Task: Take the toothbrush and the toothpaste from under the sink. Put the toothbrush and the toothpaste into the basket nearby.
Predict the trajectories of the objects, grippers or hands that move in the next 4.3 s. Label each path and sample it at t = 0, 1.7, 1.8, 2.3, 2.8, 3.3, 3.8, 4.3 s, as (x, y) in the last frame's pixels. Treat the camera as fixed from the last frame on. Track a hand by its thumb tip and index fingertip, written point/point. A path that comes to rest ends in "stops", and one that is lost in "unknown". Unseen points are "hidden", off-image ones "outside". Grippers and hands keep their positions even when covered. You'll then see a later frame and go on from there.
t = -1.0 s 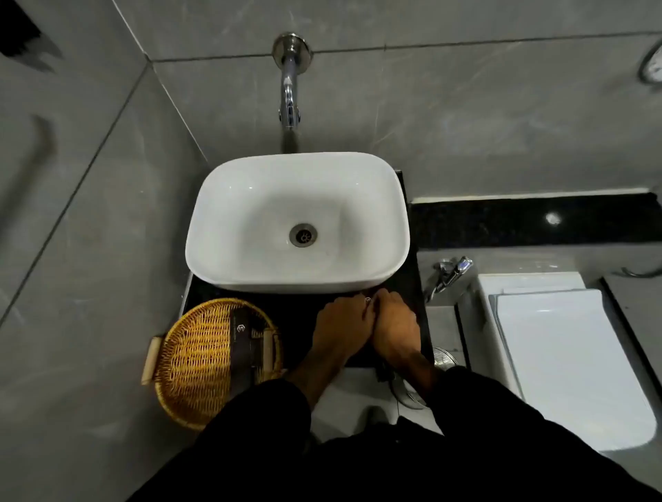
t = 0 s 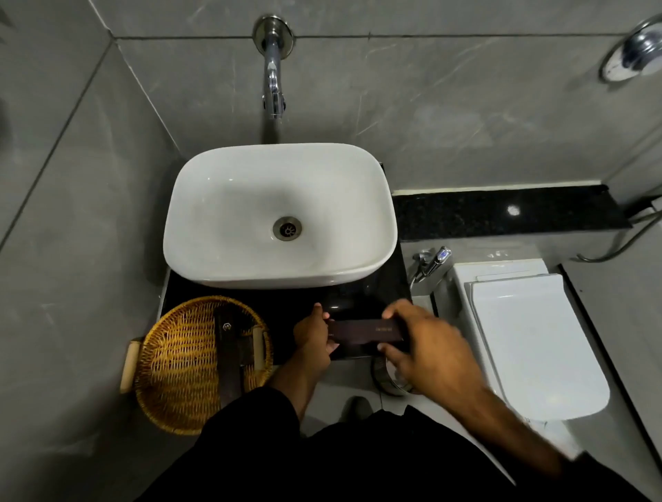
long dark brown cardboard box: (366, 331) (442, 302) (422, 334) (487, 354) (415, 372) (415, 372) (415, 372) hidden
white toothbrush: hidden (350, 316) (370, 324) (428, 325) (413, 351) (397, 432) (279, 430) (186, 403)
small red and blue toothpaste tube: hidden hidden hidden (427, 310) (414, 330) (361, 352) (292, 380) (212, 389)
left hand: (322, 304)/(329, 317) (343, 315)/(340, 325) (355, 311)/(356, 317) (410, 294)/(419, 305) (405, 311)/(412, 324) (401, 322)/(409, 347) (277, 365)/(304, 370) (181, 386)/(193, 381)
right hand: (379, 348)/(384, 319) (543, 398)/(557, 324) (441, 405)/(470, 349) (470, 379)/(473, 370) (477, 398)/(486, 377) (413, 368)/(400, 372) (296, 404)/(291, 411) (225, 399)/(209, 408)

